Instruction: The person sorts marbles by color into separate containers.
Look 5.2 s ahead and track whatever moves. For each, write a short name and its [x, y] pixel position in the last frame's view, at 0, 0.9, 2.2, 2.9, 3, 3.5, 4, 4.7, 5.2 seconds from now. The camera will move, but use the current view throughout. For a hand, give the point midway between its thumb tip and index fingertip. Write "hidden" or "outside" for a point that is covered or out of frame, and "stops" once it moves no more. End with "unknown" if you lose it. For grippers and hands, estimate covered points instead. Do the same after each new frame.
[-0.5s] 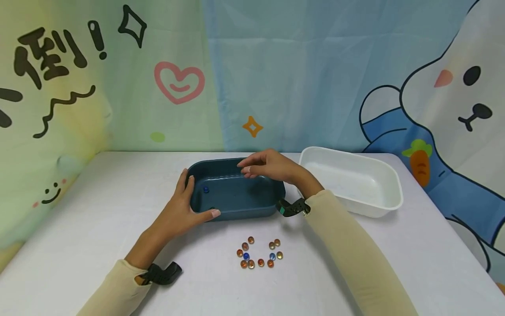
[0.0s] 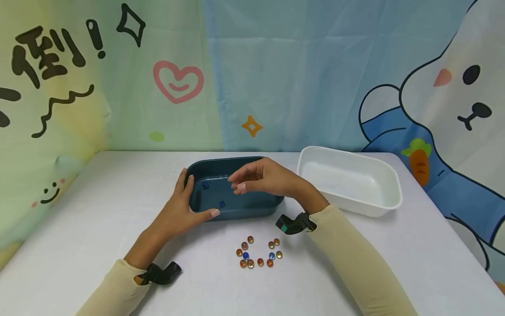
right hand: [242, 184] [249, 225] [255, 246] [251, 252] [250, 252] [250, 253] [251, 250] [252, 248] [253, 245]

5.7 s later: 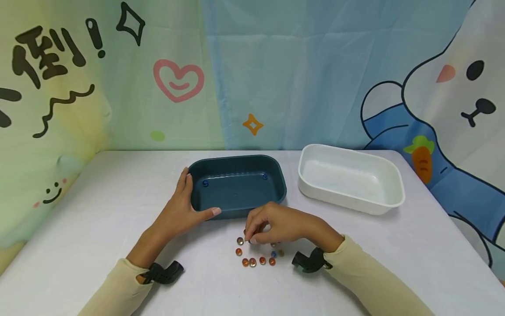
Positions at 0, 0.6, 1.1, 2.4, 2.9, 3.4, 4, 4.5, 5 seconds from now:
dark blue marble: [249, 242] [250, 220] [255, 194] [255, 165] [230, 179] [204, 194] stops
right hand: [256, 238] [256, 217] [261, 193] [262, 162] [260, 161] [260, 160] [259, 158] [260, 160] [264, 163]

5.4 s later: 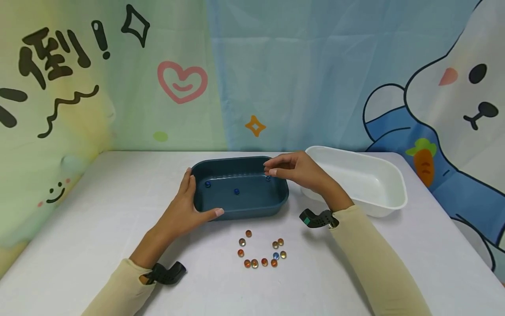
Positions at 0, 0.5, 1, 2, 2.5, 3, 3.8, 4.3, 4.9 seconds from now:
light blue marble: [276, 255] [276, 255] [276, 255] [276, 255] [276, 255] [276, 255] [269, 240] [268, 235] [265, 226]
right hand: [273, 169] [271, 181] [273, 213] [277, 244] [277, 250] [277, 251] [273, 238] [273, 231] [274, 223]

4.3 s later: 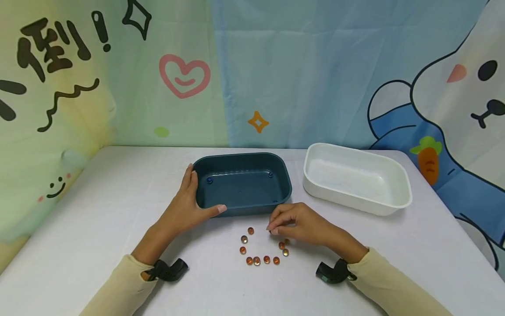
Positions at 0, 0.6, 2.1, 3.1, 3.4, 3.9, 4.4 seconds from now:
light blue marble: [271, 233] [269, 224] [270, 168] [263, 160] [261, 162] [203, 184] [203, 184]
right hand: [276, 229] [277, 221] [277, 165] [267, 157] stops

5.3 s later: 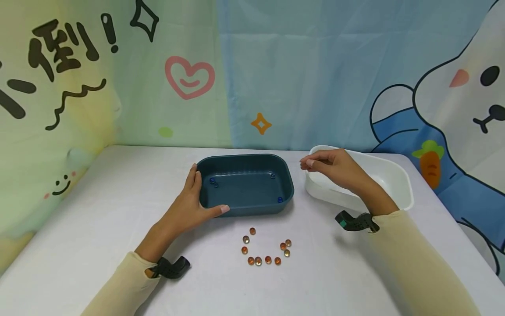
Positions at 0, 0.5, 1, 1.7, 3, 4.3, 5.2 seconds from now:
dark teal plastic tray: [245, 185] [245, 185] [245, 185] [246, 184] [240, 179] [233, 177] [233, 178]
white plastic tray: [361, 180] [361, 180] [361, 180] [359, 181] [352, 187] [345, 190] [344, 191]
left hand: [220, 186] [221, 186] [220, 186] [221, 186] [219, 184] [227, 184] [258, 220]
right hand: [309, 163] [355, 167] [398, 170] [395, 187] [389, 191] [381, 192] [381, 193]

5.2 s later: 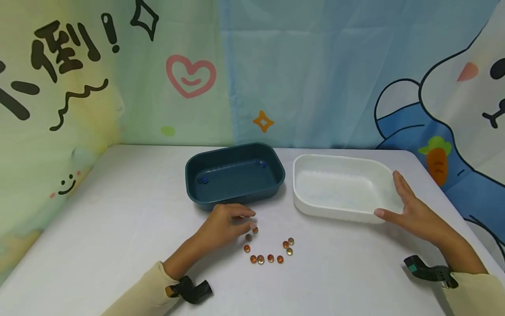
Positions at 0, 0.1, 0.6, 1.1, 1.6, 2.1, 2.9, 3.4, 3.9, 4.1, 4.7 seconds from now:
amber marble: [255, 230] [255, 230] [255, 230] [256, 230] [256, 229] [257, 227] [268, 200] [280, 183] [295, 168] [298, 167] [301, 168]
left hand: [260, 219] [262, 221] [266, 226] [263, 228] [262, 226] [262, 224] [276, 197] [285, 181] [300, 167] [303, 165] [306, 165]

